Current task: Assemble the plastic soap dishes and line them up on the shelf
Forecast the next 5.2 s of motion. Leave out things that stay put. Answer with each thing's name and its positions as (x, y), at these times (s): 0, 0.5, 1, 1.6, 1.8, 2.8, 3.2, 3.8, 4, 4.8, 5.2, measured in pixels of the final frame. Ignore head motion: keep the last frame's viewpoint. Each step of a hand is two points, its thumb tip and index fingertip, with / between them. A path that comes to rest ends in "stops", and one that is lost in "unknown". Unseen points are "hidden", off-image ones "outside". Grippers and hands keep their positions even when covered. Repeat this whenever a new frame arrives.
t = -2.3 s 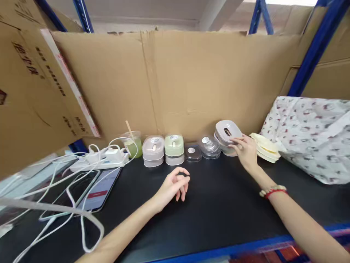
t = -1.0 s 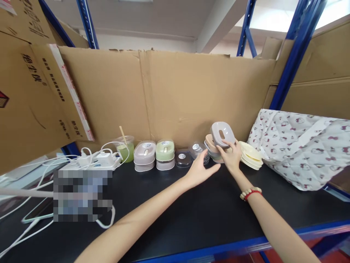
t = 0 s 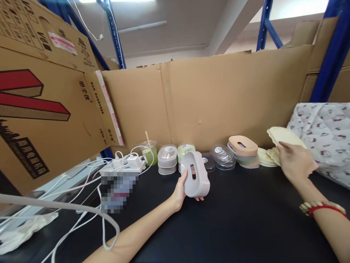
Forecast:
gray slotted soap dish shell: (195, 174) (186, 168) (197, 180) (202, 182) (200, 185) (194, 183) (203, 187) (198, 178) (195, 177) (197, 188) (194, 174)
cream soap dish tray: (285, 140) (205, 174) (205, 188) (201, 181) (199, 184) (194, 182) (202, 186) (197, 176) (193, 174) hidden hidden
clear lid with round sticker: (223, 154) (223, 154) (223, 154) (223, 154) (223, 154) (223, 154) (221, 155) (199, 172) (196, 172) (197, 186) (194, 173)
left hand: (188, 165)/(200, 173) (180, 165)/(189, 164) (196, 178)/(193, 171) (197, 176)/(198, 176) (193, 177)/(196, 176) (186, 177)/(188, 174) (195, 181)/(198, 178) (185, 164)/(197, 165) (186, 165)/(194, 164) (190, 170)/(192, 167) (189, 168)/(184, 164)
right hand: (276, 143)/(271, 144) (203, 190)/(201, 193) (200, 189)/(198, 178) (206, 173)/(209, 186) (221, 162)/(220, 164) (244, 151)/(245, 145) (216, 163)/(214, 151) (202, 180)/(200, 167) (197, 190)/(196, 173) (197, 181)/(195, 171) (196, 187)/(199, 169)

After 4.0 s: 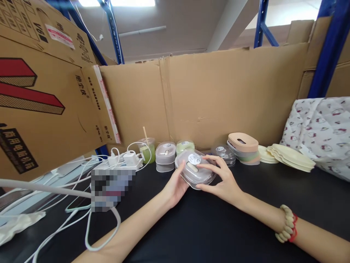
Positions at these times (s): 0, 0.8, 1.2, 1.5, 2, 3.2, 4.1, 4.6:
gray slotted soap dish shell: (194, 171) (197, 182) (194, 169) (206, 144) hidden (187, 145) stops
clear lid with round sticker: (195, 165) (197, 179) (193, 165) (201, 141) hidden (185, 138) stops
pink slotted soap dish shell: (243, 142) (243, 142) (243, 142) (243, 142) (243, 142) (245, 140) (195, 157) (203, 177)
cream soap dish tray: hidden hidden hidden hidden hidden (299, 157) (299, 157) (289, 154)
left hand: (185, 159)/(193, 159) (190, 163)/(191, 161) (188, 161)/(183, 158) (195, 151)/(192, 151) unknown
right hand: (196, 184)/(196, 167) (197, 174)/(195, 166) (196, 181)/(198, 163) (208, 165)/(206, 146) (217, 160)/(213, 148) (239, 144)/(237, 141) (202, 180)/(202, 175) (271, 148)/(282, 143)

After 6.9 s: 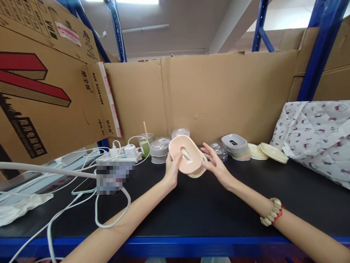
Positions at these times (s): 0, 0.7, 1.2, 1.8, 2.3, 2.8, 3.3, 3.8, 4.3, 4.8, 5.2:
pink slotted soap dish shell: (185, 154) (195, 160) (197, 171) (197, 174) (196, 160) (190, 158) (196, 162) (196, 164) (195, 168) (193, 166) (184, 132)
cream soap dish tray: (195, 165) (195, 160) (196, 170) (196, 173) (194, 159) (189, 158) hidden hidden hidden hidden hidden
clear lid with round sticker: (218, 150) (218, 150) (217, 150) (216, 150) (216, 141) (191, 153) (197, 160) (196, 164) (195, 168) (193, 165) (183, 133)
left hand: (182, 152)/(179, 148) (191, 155)/(189, 154) (189, 158)/(195, 160) (190, 157)/(198, 160) (186, 150)/(193, 152) (187, 149)/(190, 147) (194, 154)/(191, 149) (194, 155)/(193, 151) (194, 154)/(193, 155) (190, 151)/(187, 152) (185, 140)/(171, 126)
right hand: (197, 165)/(199, 145) (195, 164)/(194, 159) (216, 153)/(214, 145) (212, 154)/(210, 149) (215, 147)/(213, 140) (199, 163)/(197, 157) (198, 159)/(196, 155) (193, 167)/(194, 153) (195, 160)/(192, 159) (194, 177)/(192, 157) (203, 152)/(199, 143)

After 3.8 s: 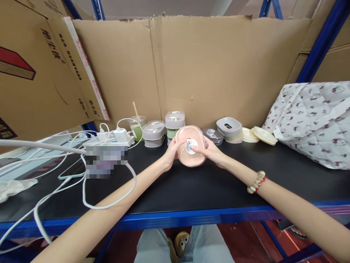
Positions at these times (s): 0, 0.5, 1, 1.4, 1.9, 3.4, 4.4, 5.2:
pink slotted soap dish shell: (191, 146) (191, 150) (188, 147) (179, 109) (164, 147) (152, 152) stops
clear lid with round sticker: (191, 146) (190, 150) (188, 147) (178, 111) (162, 140) (152, 146) stops
gray slotted soap dish shell: (229, 126) (229, 126) (229, 126) (229, 126) (229, 126) (184, 136) (191, 140) (185, 133)
cream soap dish tray: (265, 134) (265, 134) (265, 134) (265, 134) (265, 134) (265, 134) (263, 122) (201, 135)
left hand: (189, 137)/(188, 134) (190, 136)/(188, 138) (185, 133)/(182, 135) (180, 121)/(164, 106) (153, 136)/(154, 141) (180, 127)/(179, 130) (182, 137)/(193, 141) (177, 131)/(186, 130)
right hand: (188, 149)/(189, 136) (190, 143)/(187, 142) (189, 159)/(187, 140) (198, 134)/(195, 126) (205, 132)/(201, 131) (212, 134)/(208, 130) (261, 128)/(255, 124) (205, 144)/(197, 145)

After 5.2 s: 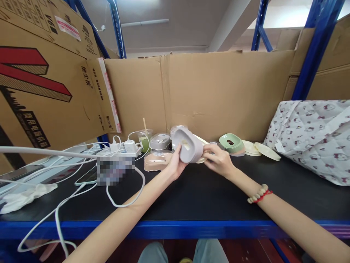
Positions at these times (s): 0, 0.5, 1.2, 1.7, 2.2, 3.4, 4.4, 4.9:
gray slotted soap dish shell: (188, 145) (192, 151) (196, 164) (207, 167) (199, 156) (195, 158) stops
cream soap dish tray: (201, 148) (191, 151) (195, 163) (206, 166) (200, 155) hidden hidden (193, 157)
clear lid with round sticker: (214, 147) (214, 147) (214, 148) (216, 148) (217, 141) (194, 157) (197, 158) (198, 155)
left hand: (180, 144)/(188, 143) (189, 148)/(187, 146) (190, 156)/(195, 158) (201, 161)/(203, 163) (196, 152)/(200, 152) (197, 149)/(192, 144) (185, 144)/(186, 146) (180, 146)/(186, 146)
right hand: (205, 156)/(198, 157) (195, 153)/(193, 148) (212, 154)/(210, 144) (211, 154)/(214, 148) (214, 143)/(212, 138) (195, 155)/(197, 147) (189, 169)/(198, 138) (192, 163)/(202, 135)

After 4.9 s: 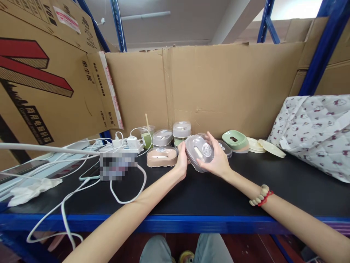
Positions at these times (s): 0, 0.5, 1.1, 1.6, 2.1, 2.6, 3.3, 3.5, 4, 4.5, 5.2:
gray slotted soap dish shell: (199, 154) (199, 155) (199, 153) (200, 162) (203, 165) (200, 164) (178, 172) (166, 174) (159, 176) stops
clear lid with round sticker: (203, 150) (202, 151) (200, 150) (199, 155) (202, 158) (200, 158) (177, 166) (165, 168) (159, 168) stops
green slotted soap dish shell: (235, 139) (235, 139) (235, 139) (235, 139) (235, 139) (235, 139) (235, 139) (235, 139) (236, 139) (235, 138) (201, 134)
right hand: (196, 159)/(206, 131) (194, 160)/(200, 134) (199, 146)/(197, 151) (203, 146)/(198, 150) (203, 151)/(201, 152) (200, 157)/(196, 151) (210, 152)/(208, 145) (214, 153)/(216, 142) (237, 147)/(232, 147) (234, 148)/(231, 145) (228, 138)/(225, 132)

